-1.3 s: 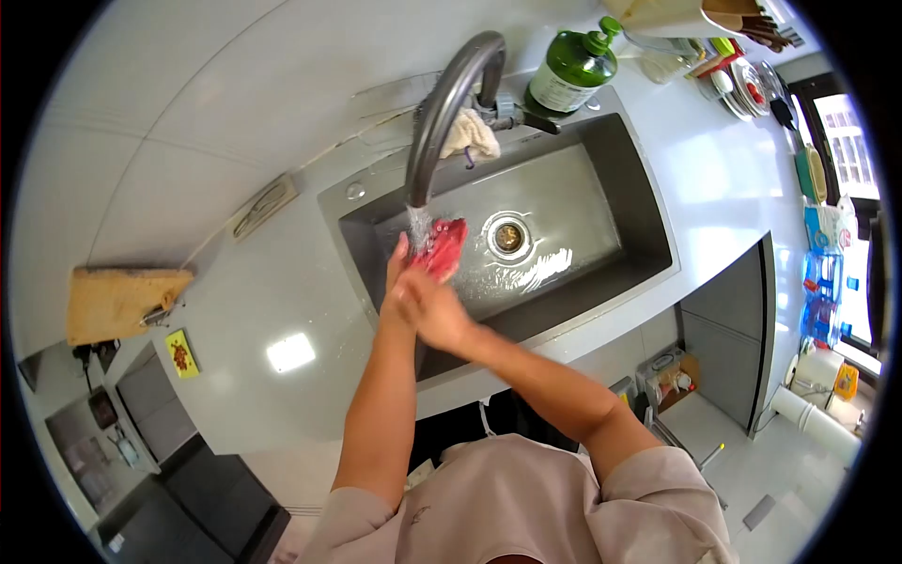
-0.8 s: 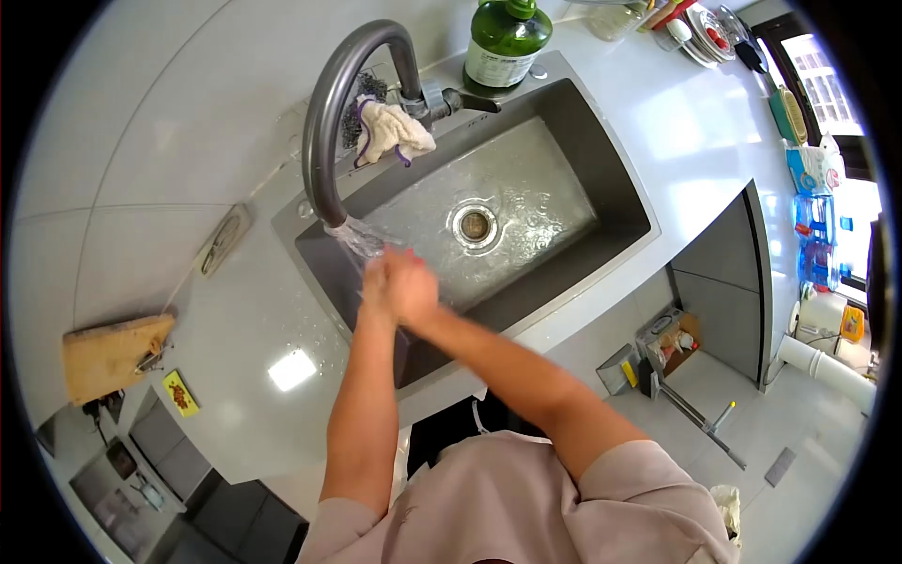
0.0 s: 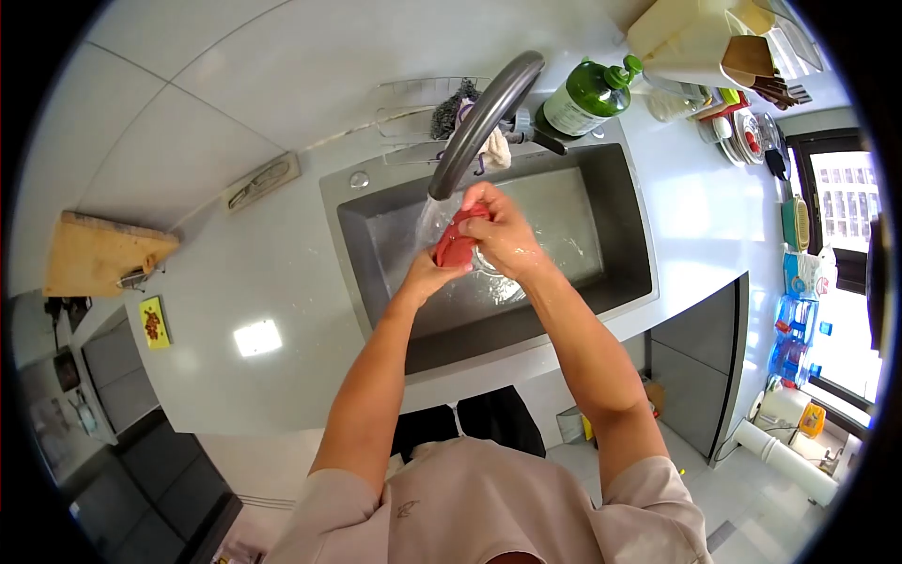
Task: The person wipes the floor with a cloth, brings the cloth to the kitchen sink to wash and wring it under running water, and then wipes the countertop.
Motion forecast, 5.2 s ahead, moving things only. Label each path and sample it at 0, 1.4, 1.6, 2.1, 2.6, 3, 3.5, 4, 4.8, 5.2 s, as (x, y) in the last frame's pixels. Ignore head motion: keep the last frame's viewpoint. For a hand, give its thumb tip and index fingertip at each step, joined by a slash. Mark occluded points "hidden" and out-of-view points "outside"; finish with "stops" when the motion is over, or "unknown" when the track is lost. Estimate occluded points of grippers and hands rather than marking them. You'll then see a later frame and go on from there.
red cloth: (459, 240) (433, 253) (423, 253) (442, 259) (473, 233) (467, 246) (471, 287) (449, 297) (512, 362) (444, 327)
left hand: (469, 267)/(458, 250) (426, 260)/(424, 240) (430, 268)/(425, 264) (439, 268)/(433, 251) (486, 250)/(481, 244) (486, 261)/(478, 259) (463, 303)/(460, 288) (468, 330)/(444, 297) (487, 389)/(487, 344) (433, 360)/(428, 333)
right hand: (460, 227)/(464, 206) (435, 272)/(436, 249) (447, 267)/(429, 241) (444, 266)/(443, 251) (546, 204)/(567, 161) (538, 232)/(542, 182) (474, 297)/(470, 282) (482, 298)/(478, 276) (518, 370)/(536, 347) (450, 349)/(461, 311)

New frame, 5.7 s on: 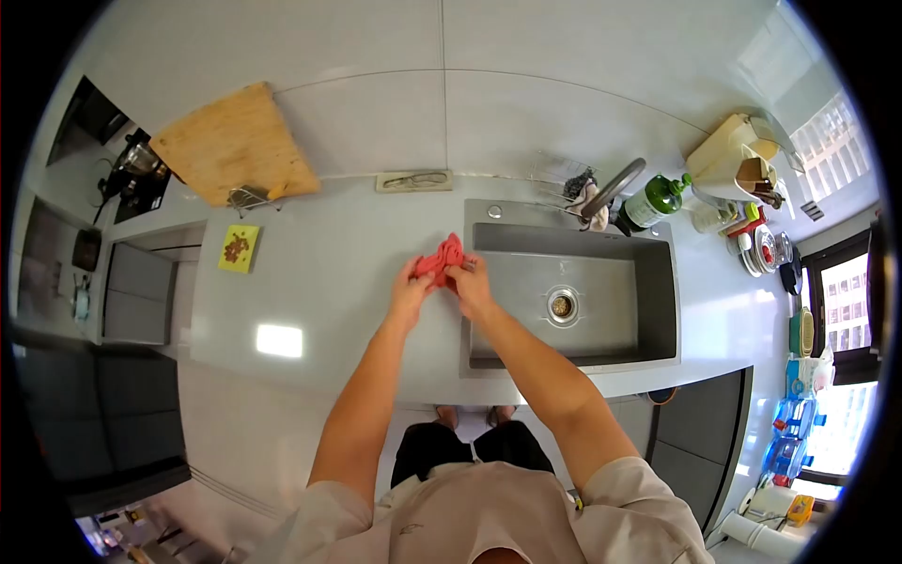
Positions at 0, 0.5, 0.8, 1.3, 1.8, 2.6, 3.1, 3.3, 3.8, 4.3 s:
red cloth: (441, 261) (429, 205) (430, 200) (430, 200) (430, 200) (428, 197) (432, 272) (434, 339) (477, 319) (453, 259)
left hand: (431, 268)/(426, 254) (419, 251)/(425, 231) (416, 249)/(420, 228) (505, 347)/(514, 333) (499, 353)/(501, 341) (377, 279)/(380, 270) (391, 286)/(397, 280) (409, 294)/(417, 289) (445, 315)/(459, 296) (418, 239)/(425, 230)
right hand: (448, 266)/(460, 255) (440, 247)/(431, 225) (450, 253)/(445, 231) (554, 369)/(557, 348) (554, 396)/(551, 386) (419, 224)/(409, 206) (434, 285)/(418, 271) (438, 355)/(420, 346) (482, 320)/(482, 309) (455, 227)/(459, 236)

